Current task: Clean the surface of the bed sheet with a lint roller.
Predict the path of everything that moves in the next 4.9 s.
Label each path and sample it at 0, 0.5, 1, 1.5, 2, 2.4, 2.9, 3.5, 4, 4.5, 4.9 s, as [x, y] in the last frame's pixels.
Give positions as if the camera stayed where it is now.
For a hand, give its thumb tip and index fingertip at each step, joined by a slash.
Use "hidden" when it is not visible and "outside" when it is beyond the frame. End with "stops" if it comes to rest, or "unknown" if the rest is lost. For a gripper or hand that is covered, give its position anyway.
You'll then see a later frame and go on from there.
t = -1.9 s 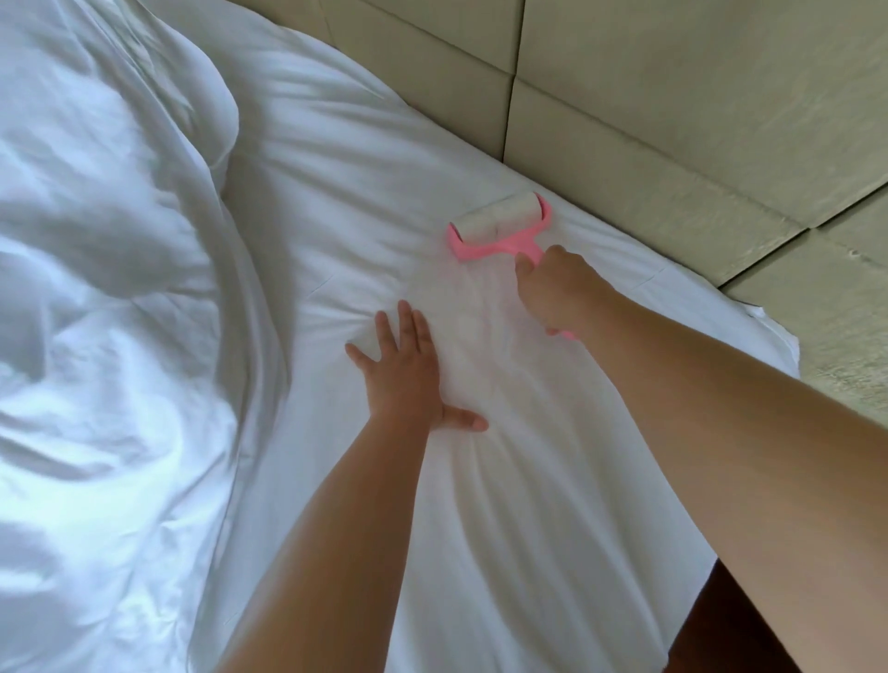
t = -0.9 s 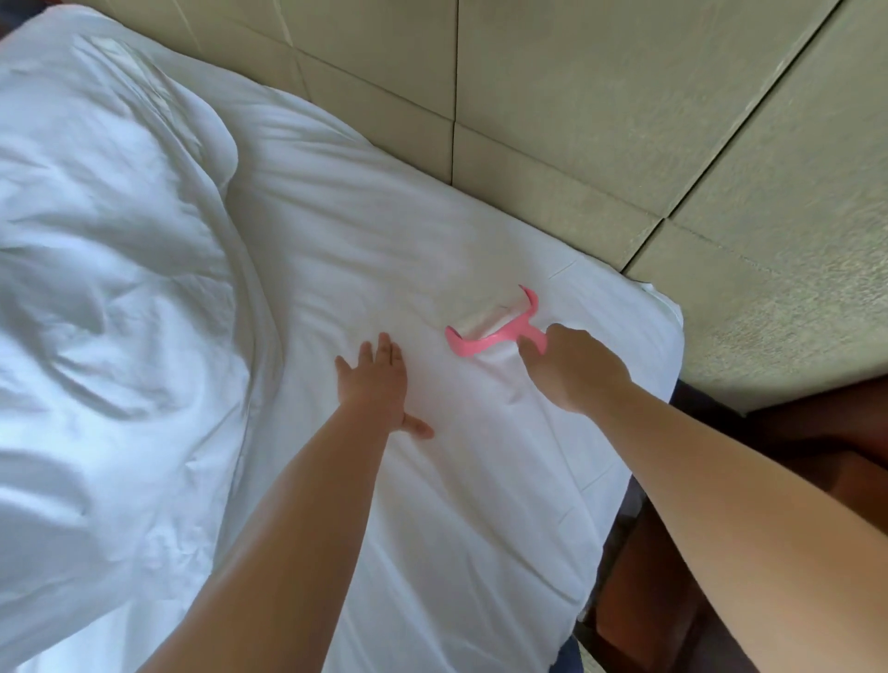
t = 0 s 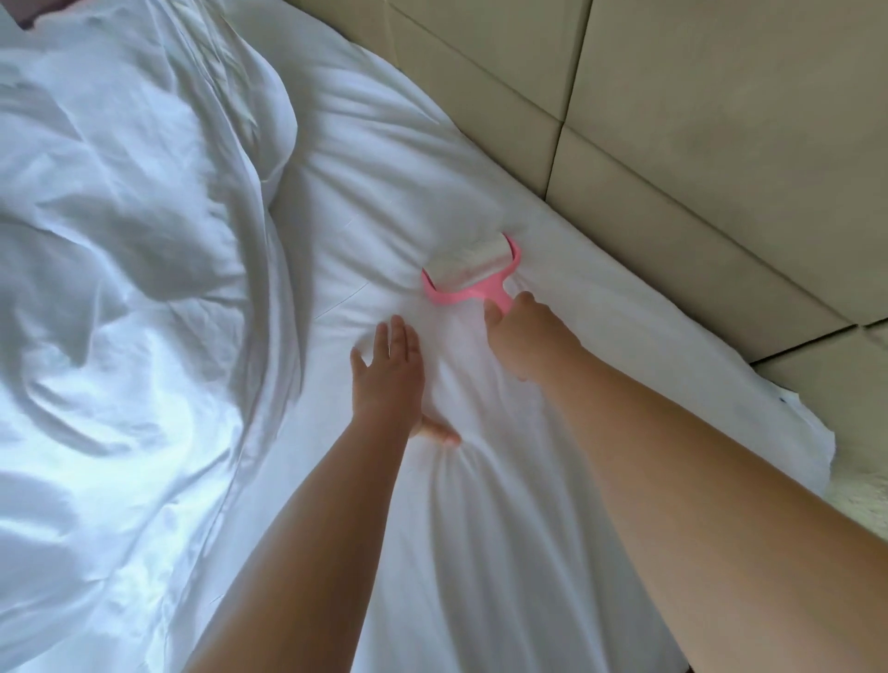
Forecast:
pink lint roller: [477, 279] [460, 250] [500, 291] [569, 295] [580, 293] [582, 282] [570, 288] [572, 285] [554, 297] [516, 328] [449, 280]
left hand: [456, 441]/[402, 322] [455, 439]/[401, 315] [454, 436]/[399, 320] [492, 447]/[441, 349] [575, 435]/[590, 374] [505, 371]/[471, 298] [516, 428]/[529, 361] [447, 331]/[444, 299] [418, 332]/[415, 295] [421, 378]/[375, 315] [423, 389]/[361, 313]
right hand: [491, 295]/[516, 314] [476, 268]/[493, 282] [524, 307]/[545, 324] [609, 299]/[628, 328] [617, 301]/[634, 339] [618, 291]/[635, 333] [608, 302]/[633, 343] [611, 299]/[636, 342] [592, 308]/[618, 353] [553, 338]/[588, 363] [472, 292]/[502, 305]

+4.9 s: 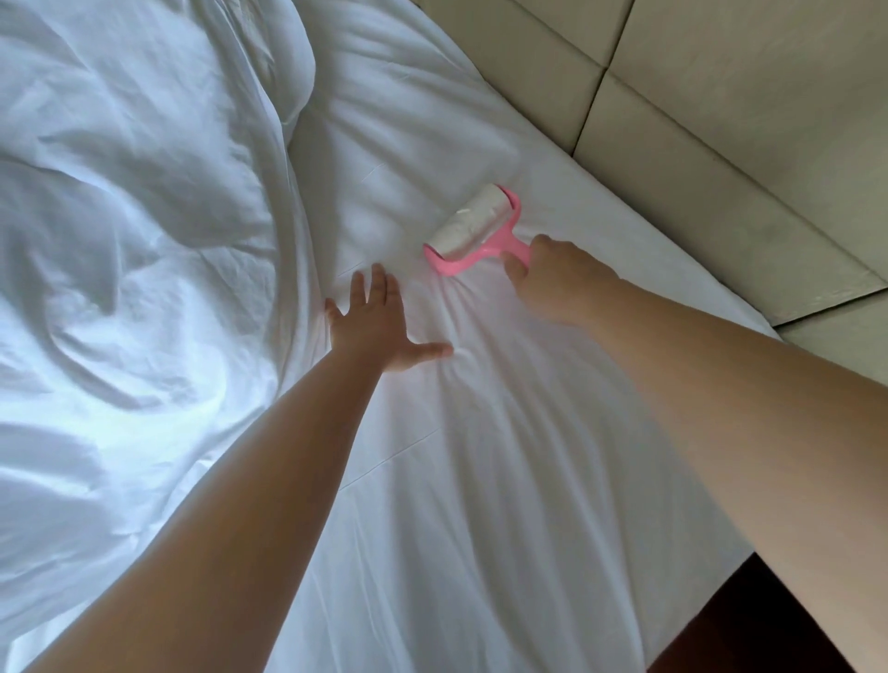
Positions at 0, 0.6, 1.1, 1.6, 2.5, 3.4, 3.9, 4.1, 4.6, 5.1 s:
pink lint roller: [481, 236] [550, 285] [501, 256] [541, 237] [454, 125] [483, 153] [443, 101] [438, 91] [467, 121] [530, 190]
left hand: [451, 349]/[385, 270] [465, 381]/[403, 289] [458, 378]/[402, 294] [497, 343]/[436, 259] [473, 266]/[401, 189] [470, 260]/[407, 193] [463, 231]/[402, 159] [462, 232]/[402, 153] [466, 239]/[404, 162] [490, 324]/[433, 224]
right hand: [507, 248]/[533, 263] [586, 291]/[616, 308] [531, 258]/[553, 278] [569, 252]/[592, 279] [472, 133]/[496, 155] [505, 157]/[524, 187] [466, 111]/[476, 139] [456, 94]/[470, 135] [489, 125]/[504, 160] [557, 197]/[570, 225]

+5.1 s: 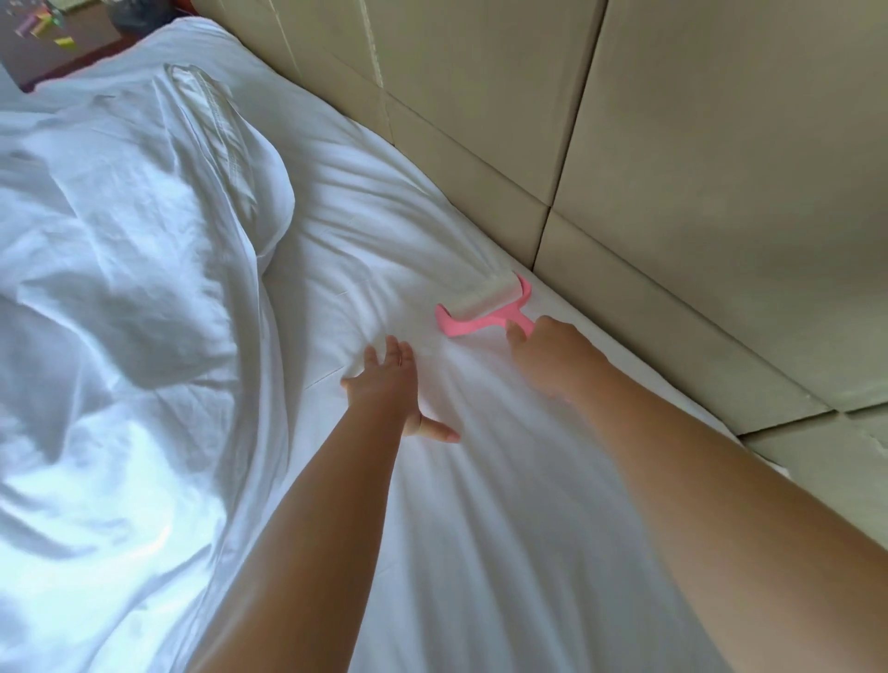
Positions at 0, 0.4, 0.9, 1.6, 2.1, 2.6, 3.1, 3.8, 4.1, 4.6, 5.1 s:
pink lint roller: [490, 309] [527, 359] [503, 412] [429, 342] [397, 307] [443, 363] [487, 408] [412, 314] [404, 307] [501, 408] [450, 388]
left hand: [456, 441]/[401, 338] [455, 502]/[405, 377] [409, 535]/[396, 416] [402, 499]/[366, 380] [400, 490]/[362, 369] [408, 503]/[358, 390] [417, 524]/[373, 408] [400, 467]/[343, 359] [395, 459]/[340, 351] [401, 509]/[401, 458] [353, 488]/[310, 394]
right hand: [514, 319]/[531, 340] [555, 375]/[574, 397] [538, 426]/[569, 449] [451, 348]/[473, 366] [414, 312]/[443, 331] [463, 376]/[491, 389] [515, 423]/[538, 437] [428, 324]/[458, 338] [421, 317]/[451, 328] [530, 408]/[546, 419] [477, 394]/[502, 404]

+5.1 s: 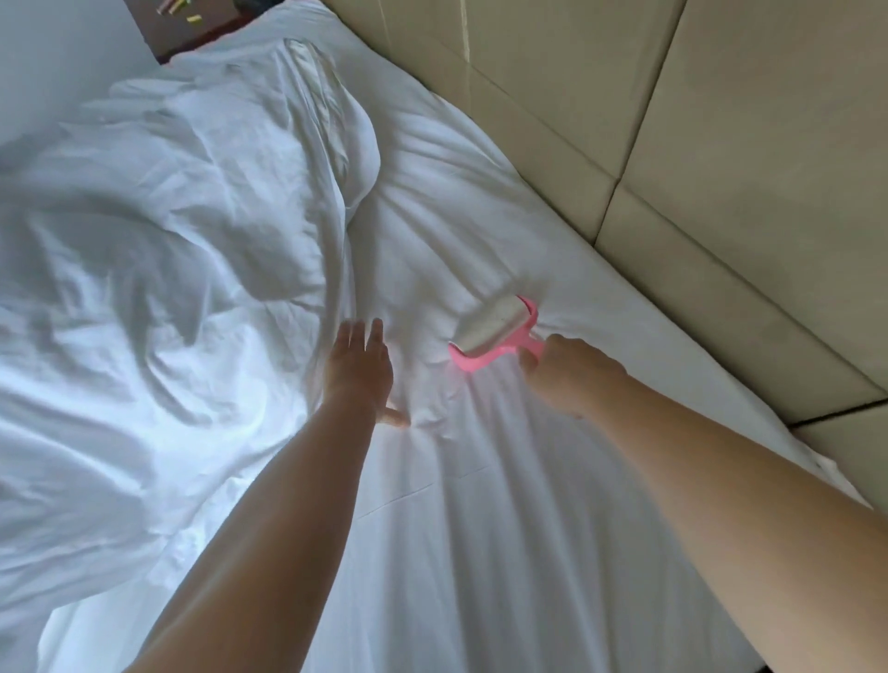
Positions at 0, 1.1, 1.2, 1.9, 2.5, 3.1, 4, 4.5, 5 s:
pink lint roller: [501, 337] [451, 290] [468, 305] [480, 317] [454, 285] [464, 295] [464, 295] [495, 331] [551, 389]
left hand: [407, 413]/[378, 331] [390, 365]/[383, 307] [402, 374]/[389, 321] [437, 416]/[393, 318] [435, 402]/[393, 305] [435, 403]/[391, 307] [434, 402]/[391, 307] [443, 419]/[399, 341] [465, 482]/[433, 388]
right hand: [525, 342]/[547, 359] [469, 297]/[494, 311] [487, 313]/[513, 327] [501, 322]/[526, 339] [471, 293]/[497, 307] [481, 303]/[507, 318] [482, 304]/[507, 322] [518, 341]/[543, 354] [580, 398]/[603, 409]

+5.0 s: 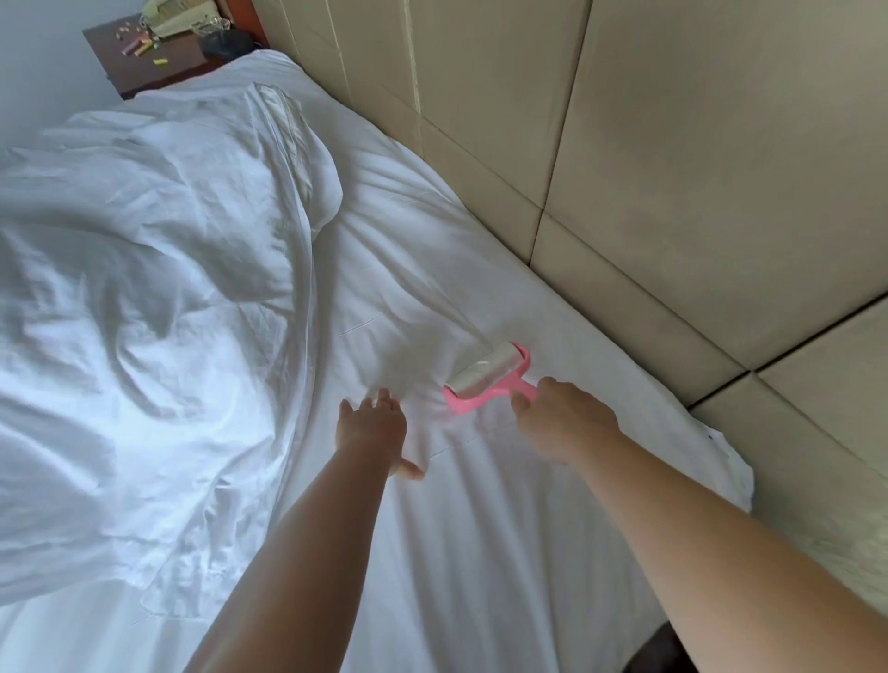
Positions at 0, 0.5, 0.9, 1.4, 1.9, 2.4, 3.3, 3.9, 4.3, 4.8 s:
pink lint roller: [494, 380] [517, 366] [489, 331] [519, 366] [571, 383] [516, 306] [611, 399] [553, 320] [567, 341] [646, 469]
left hand: [420, 472]/[390, 388] [431, 438]/[413, 352] [421, 427]/[411, 332] [445, 428]/[427, 360] [491, 432]/[478, 356] [476, 397]/[456, 311] [497, 461]/[488, 373] [491, 410]/[484, 321] [502, 418]/[489, 336] [564, 548]/[551, 445]
right hand: [518, 385]/[539, 397] [539, 374]/[560, 395] [508, 339]/[529, 357] [545, 374]/[566, 398] [597, 404]/[618, 433] [535, 320]/[553, 345] [641, 409]/[659, 428] [576, 331]/[592, 352] [589, 353]/[605, 374] [676, 486]/[686, 501]

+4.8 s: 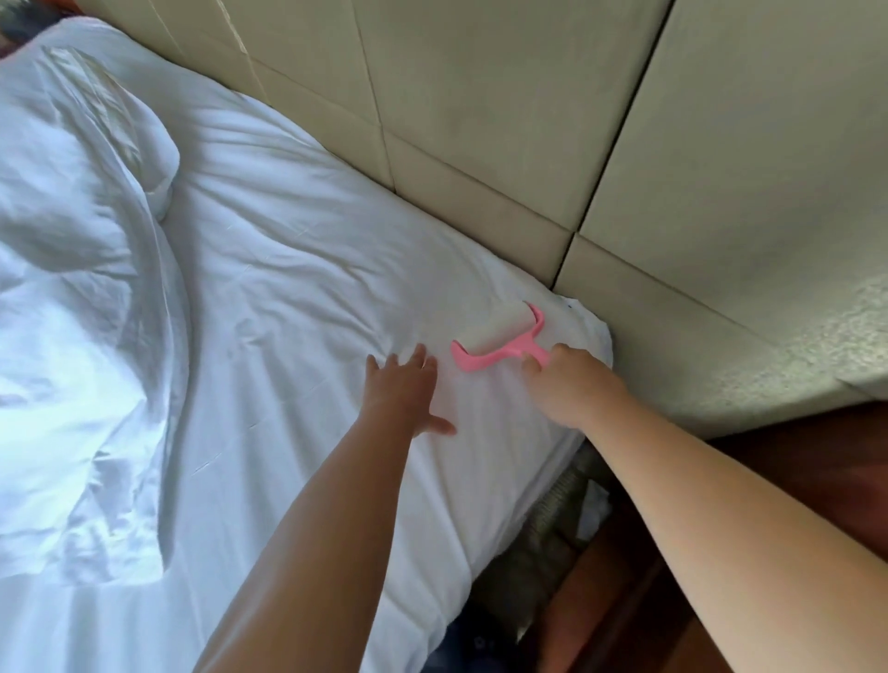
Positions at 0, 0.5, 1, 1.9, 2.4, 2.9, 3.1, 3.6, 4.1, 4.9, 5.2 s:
pink lint roller: [505, 341] [510, 344] [530, 374] [499, 302] [505, 311] [575, 368] [569, 361] [542, 310] [535, 358] [271, 471] outside
left hand: [453, 430]/[431, 347] [468, 427]/[442, 345] [446, 462]/[425, 376] [436, 427]/[422, 322] [443, 421]/[427, 323] [495, 454]/[473, 364] [497, 444]/[475, 355] [486, 426]/[474, 330] [440, 474]/[427, 384] [99, 614]/[80, 476] outside
right hand: [526, 346]/[546, 361] [535, 353]/[554, 371] [552, 386]/[571, 414] [522, 308]/[537, 335] [527, 322]/[538, 347] [594, 379]/[606, 416] [587, 371]/[600, 417] [566, 316]/[570, 346] [557, 360]/[570, 386] [294, 495]/[374, 495] unknown

